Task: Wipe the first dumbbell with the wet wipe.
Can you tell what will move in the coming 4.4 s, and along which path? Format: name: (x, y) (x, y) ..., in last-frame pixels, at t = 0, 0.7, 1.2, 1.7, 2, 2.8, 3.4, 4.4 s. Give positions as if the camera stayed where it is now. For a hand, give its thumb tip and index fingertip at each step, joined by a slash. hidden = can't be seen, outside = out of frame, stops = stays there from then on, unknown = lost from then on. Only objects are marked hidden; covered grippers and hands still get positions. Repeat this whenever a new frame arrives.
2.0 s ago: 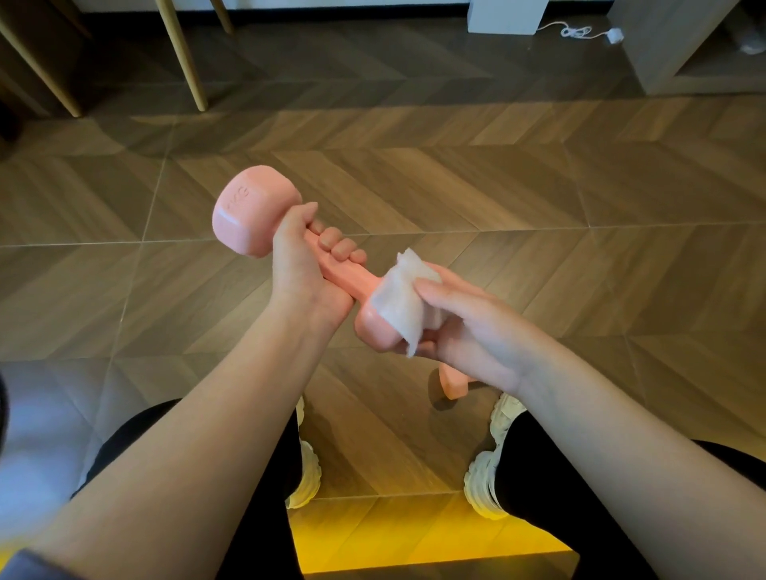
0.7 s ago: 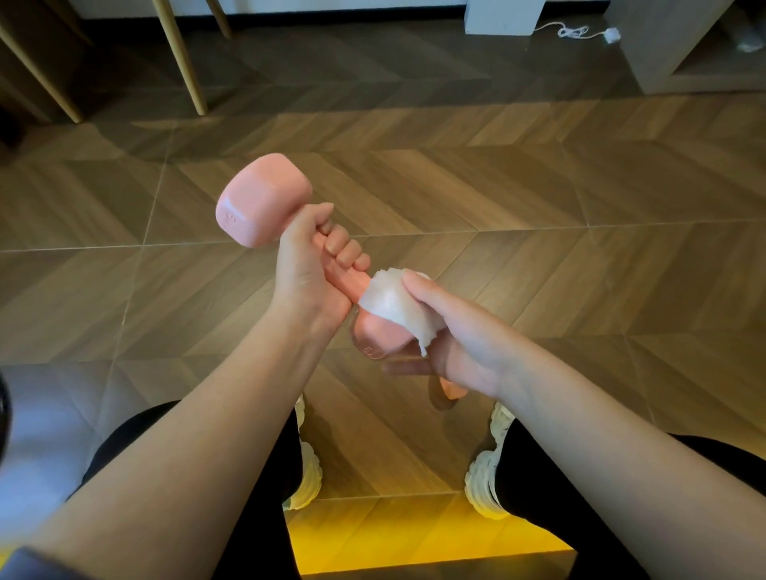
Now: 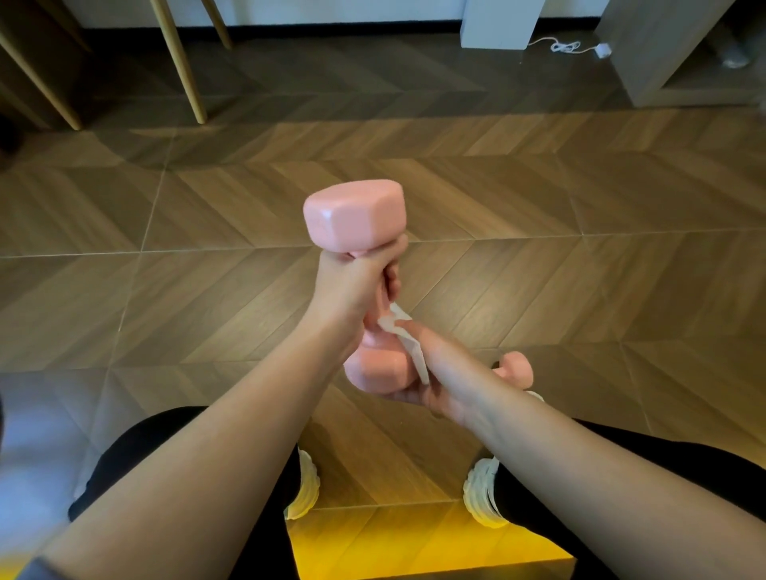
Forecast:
pink dumbbell: (372, 293) (351, 299) (344, 302) (355, 285) (373, 277) (355, 290) (349, 291) (351, 278)
white wet wipe: (406, 335) (372, 339) (372, 341) (396, 319) (406, 317) (385, 322) (395, 321) (395, 314)
left hand: (407, 242)/(390, 255) (389, 250)/(368, 257) (379, 248)/(352, 257) (361, 228)/(364, 238) (376, 231)/(391, 234) (383, 243)/(366, 250) (366, 233)/(355, 244) (372, 221)/(351, 230)
right hand: (375, 322)/(371, 330) (380, 398)/(356, 323) (376, 399)/(359, 336) (380, 372)/(395, 326) (395, 364)/(400, 324) (380, 382)/(390, 331) (374, 390)/(380, 326) (375, 373)/(390, 319)

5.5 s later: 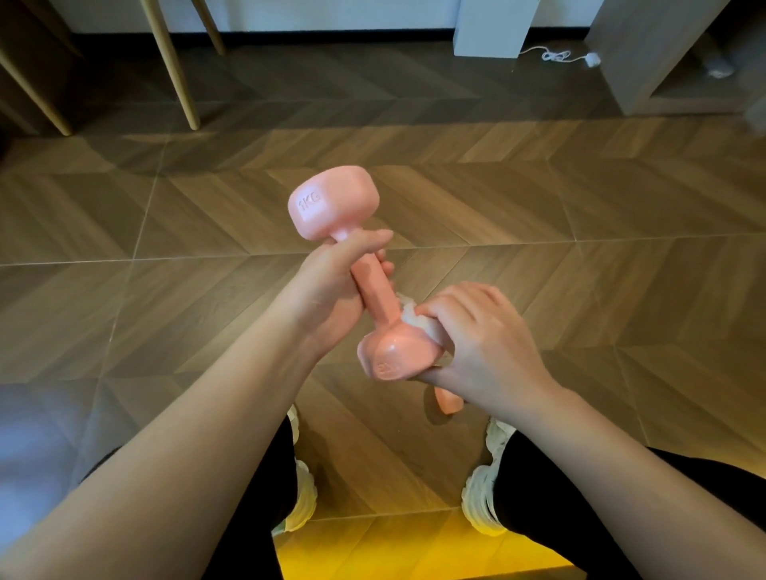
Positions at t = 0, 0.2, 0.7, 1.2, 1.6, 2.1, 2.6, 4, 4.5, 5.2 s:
pink dumbbell: (371, 282) (362, 298) (368, 298) (367, 302) (371, 304) (383, 315) (391, 320) (492, 250) (482, 222) (494, 250)
white wet wipe: (420, 321) (394, 331) (404, 331) (400, 331) (406, 331) (428, 333) (412, 348) (500, 220) (510, 220) (511, 225)
left hand: (389, 238)/(380, 237) (393, 245)/(375, 254) (389, 250)/(379, 257) (385, 254)/(374, 265) (389, 253)/(381, 267) (401, 261)/(399, 280) (410, 262)/(409, 284) (442, 280)/(454, 291) (421, 261)/(434, 275) (456, 292)/(447, 289)
right hand: (400, 359)/(428, 317) (393, 388)/(402, 337) (398, 382)/(411, 336) (391, 390)/(403, 339) (401, 396)/(389, 345) (423, 328)/(430, 338) (397, 355)/(400, 348) (530, 203)/(507, 212) (516, 241)/(491, 197) (528, 207)/(490, 212)

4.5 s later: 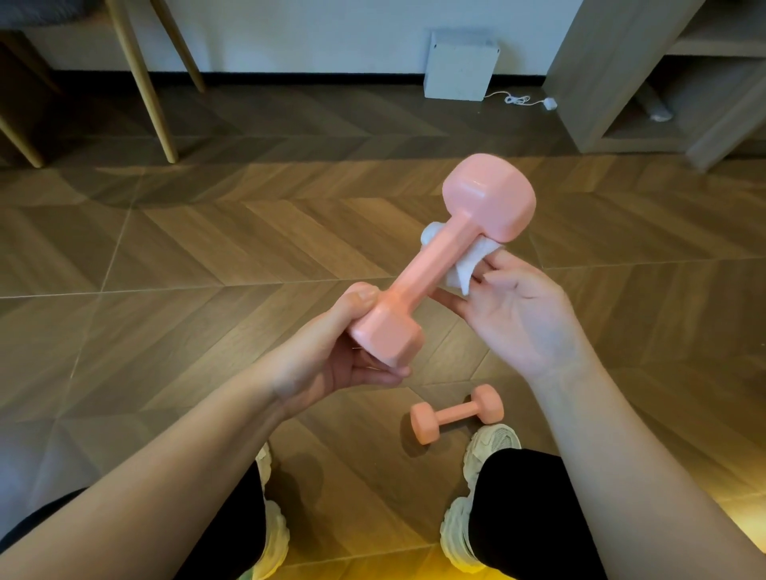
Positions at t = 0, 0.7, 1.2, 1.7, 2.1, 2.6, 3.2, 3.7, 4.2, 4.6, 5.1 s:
pink dumbbell: (436, 261) (450, 286) (461, 283) (462, 280) (467, 272) stops
white wet wipe: (462, 258) (467, 261) (485, 270) (493, 256) (503, 254) (497, 255) (498, 257) (504, 258) (498, 260) stops
left hand: (377, 299)/(394, 310) (411, 329)/(407, 323) (421, 346)/(390, 264) (392, 279)/(430, 322) (399, 279)/(427, 319) (388, 280)/(419, 315) (387, 279)/(416, 301) (400, 289)/(408, 298) (416, 316)/(396, 278) (426, 348)/(377, 240) (424, 336)/(380, 249)
right hand: (469, 278)/(445, 238) (481, 245)/(448, 249) (497, 253)/(477, 245) (498, 239)/(477, 226) (508, 234)/(488, 220) (503, 235)/(484, 229) (506, 233)/(484, 227) (516, 234)/(490, 225) (511, 234)/(485, 228) stops

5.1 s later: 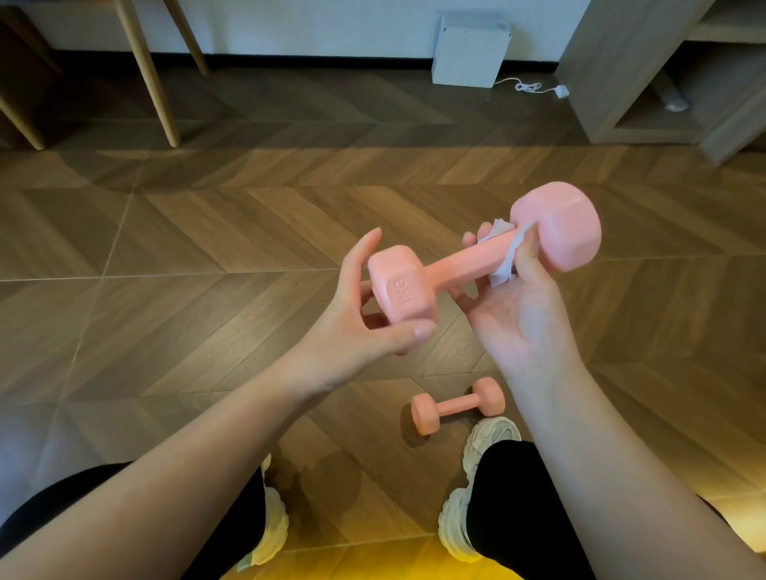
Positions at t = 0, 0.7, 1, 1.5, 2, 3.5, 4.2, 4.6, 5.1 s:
pink dumbbell: (473, 261) (469, 267) (462, 269) (469, 254) (467, 242) (485, 238) (472, 241) stops
white wet wipe: (504, 250) (500, 257) (487, 253) (472, 253) (428, 265) (450, 258) (462, 248) (442, 258) (444, 258)
left hand: (427, 327)/(384, 236) (424, 312)/(398, 268) (392, 277)/(425, 309) (382, 269)/(434, 314) (379, 268)/(410, 298) (412, 284)/(413, 277) (379, 267)/(432, 314) (385, 262)/(441, 327) (407, 291)/(404, 266)
right hand: (519, 227)/(498, 219) (513, 230)/(494, 225) (489, 241)/(467, 234) (469, 248)/(453, 238) (423, 270)/(407, 262) (445, 255)/(436, 240) (455, 245)/(453, 230) (420, 269)/(418, 257) (438, 260)/(424, 252)

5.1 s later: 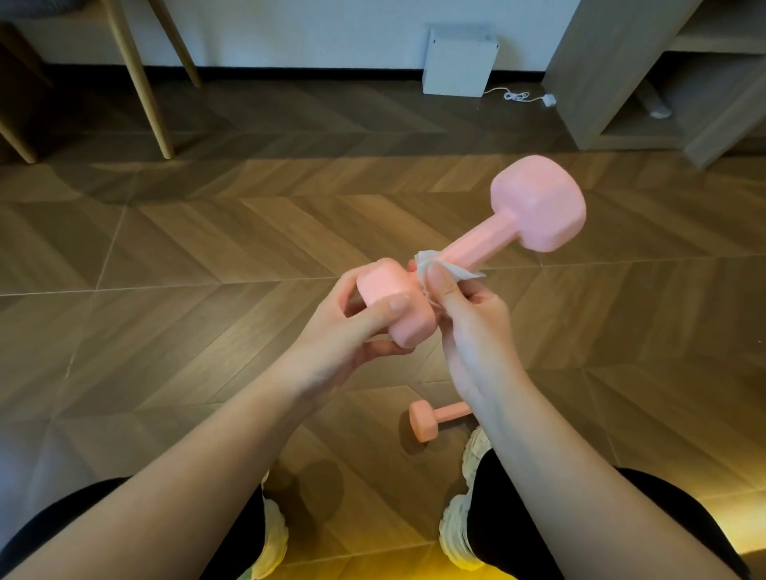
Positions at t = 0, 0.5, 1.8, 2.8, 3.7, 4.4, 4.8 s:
pink dumbbell: (467, 251) (466, 258) (468, 250) (465, 249) (480, 251) (473, 255) (481, 257)
white wet wipe: (439, 268) (466, 251) (427, 276) (419, 263) (431, 262) (493, 236) (507, 233)
left hand: (405, 301)/(400, 275) (390, 276)/(442, 311) (385, 266)/(423, 284) (401, 292)/(389, 268) (379, 247)/(417, 279) (419, 323)/(382, 251) (393, 266)/(422, 295)
right hand: (434, 270)/(420, 261) (453, 252)/(443, 243) (408, 281)/(393, 270) (413, 276)/(407, 260) (419, 276)/(425, 253) (524, 224)/(499, 219) (537, 218)/(504, 206)

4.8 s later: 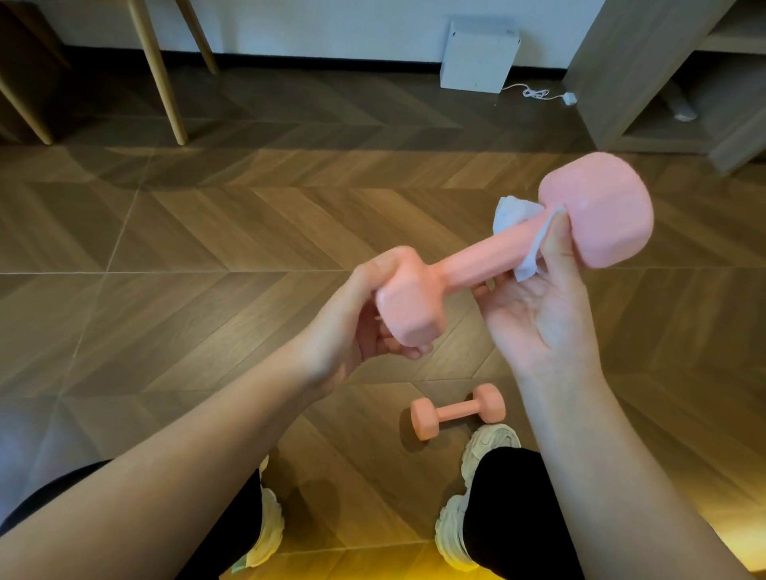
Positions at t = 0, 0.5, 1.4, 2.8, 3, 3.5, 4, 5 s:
pink dumbbell: (493, 255) (455, 256) (478, 263) (469, 270) (473, 268) (456, 260) (460, 252) (461, 268)
white wet wipe: (522, 231) (429, 254) (490, 246) (440, 277) (471, 265) (480, 241) (455, 247) (428, 280)
left hand: (401, 259)/(429, 291) (381, 268)/(417, 334) (421, 330)/(399, 249) (424, 335)/(392, 259) (423, 338)/(401, 259) (404, 302)/(380, 302) (392, 292)/(390, 297) (385, 278)/(414, 305)
right hand: (555, 215)/(520, 202) (419, 268)/(415, 258) (508, 233)/(489, 230) (420, 274)/(412, 273) (455, 256)/(459, 263) (487, 237)/(463, 232) (463, 248)/(452, 239) (433, 283)/(413, 277)

